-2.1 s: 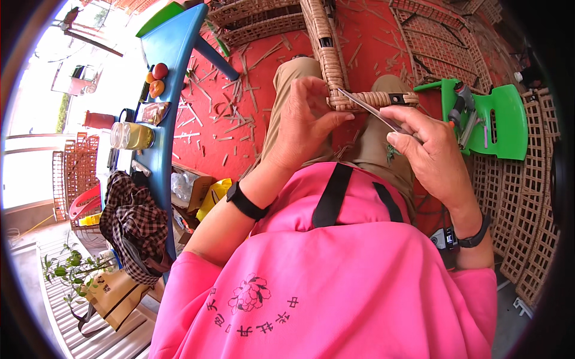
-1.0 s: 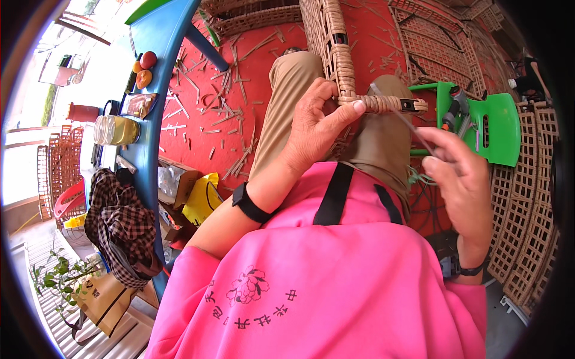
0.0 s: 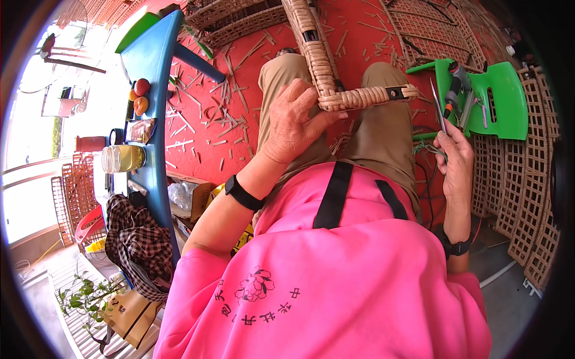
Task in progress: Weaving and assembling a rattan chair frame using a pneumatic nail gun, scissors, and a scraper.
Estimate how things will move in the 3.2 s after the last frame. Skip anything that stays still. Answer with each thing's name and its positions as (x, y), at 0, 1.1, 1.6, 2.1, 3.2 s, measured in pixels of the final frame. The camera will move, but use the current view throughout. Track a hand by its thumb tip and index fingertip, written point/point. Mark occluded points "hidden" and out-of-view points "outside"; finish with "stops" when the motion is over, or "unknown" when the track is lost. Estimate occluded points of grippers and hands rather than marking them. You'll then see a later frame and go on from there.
woven rattan chair frame: (317, 54) (308, 41) (304, 40) (302, 43) (304, 48)
thin metal scraper: (440, 117) (387, 115) (384, 105) (373, 97) (358, 112)
left hand: (340, 117)/(326, 99) (352, 118)/(326, 99) (353, 118)/(327, 97) (351, 118)/(326, 97) (340, 114)/(321, 95)
right hand: (439, 131)/(440, 118) (418, 143)/(405, 119) (417, 127)/(403, 108) (409, 112)/(399, 98) (383, 141)/(385, 130)

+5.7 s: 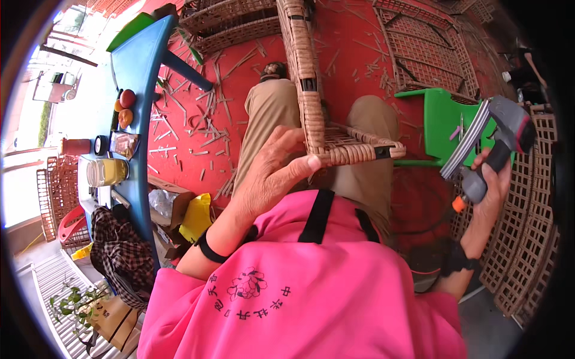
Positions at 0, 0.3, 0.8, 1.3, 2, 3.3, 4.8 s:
woven rattan chair frame: (307, 85) (296, 83) (289, 77) (288, 79) (286, 81) (295, 92) (294, 9)
gray pneumatic nail gun: (492, 144) (451, 209) (406, 207) (395, 194) (359, 207) (461, 194) (446, 127)
left hand: (320, 161)/(314, 143) (317, 165)/(310, 138) (323, 166)/(317, 138) (322, 165)/(316, 137) (321, 162)/(315, 135) (324, 167)/(311, 143) outside
right hand: (480, 156)/(488, 136) (421, 265)/(434, 240) (378, 262)/(395, 216) (366, 252)/(388, 206) (322, 245)/(352, 220) (466, 198)/(462, 194) (360, 139)/(342, 126)

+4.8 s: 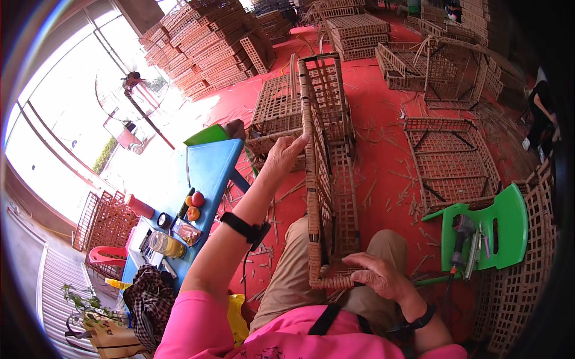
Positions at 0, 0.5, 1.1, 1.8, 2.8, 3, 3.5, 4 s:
woven rattan chair frame: (323, 171) (315, 180) (333, 190) (349, 187) (324, 220) (323, 221) (333, 220) (337, 215)
left hand: (301, 139)/(296, 141) (305, 128)/(294, 130) (314, 164)/(307, 149) (319, 191)/(320, 169) (227, 277)/(222, 271) (233, 283)/(241, 279) (247, 273)/(249, 269) (254, 274)/(250, 263)
right hand: (358, 268)/(351, 258) (322, 280)/(316, 280) (424, 165)/(425, 147) (417, 85)/(418, 66) (445, 84)/(446, 72) (447, 82)/(451, 69) (459, 84)/(459, 74) (460, 89)/(463, 78)

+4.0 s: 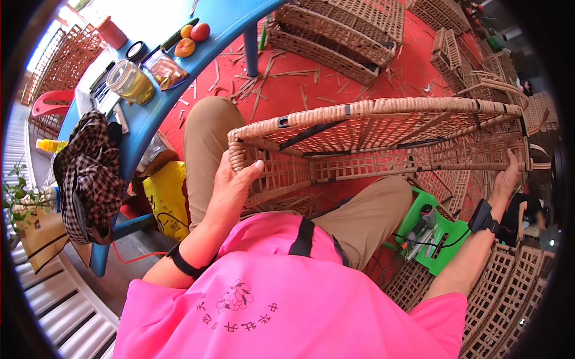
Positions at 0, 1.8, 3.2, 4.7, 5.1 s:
woven rattan chair frame: (377, 142) (383, 143) (399, 152) (375, 142) (374, 147)
left hand: (260, 163)/(250, 143) (266, 171)/(259, 150) (286, 211)/(269, 167) (340, 11)/(333, 5) unknown
right hand: (510, 150)/(515, 146) (510, 151)/(516, 150) (507, 154)/(513, 146) (477, 173)/(475, 174) (477, 168)/(475, 171)

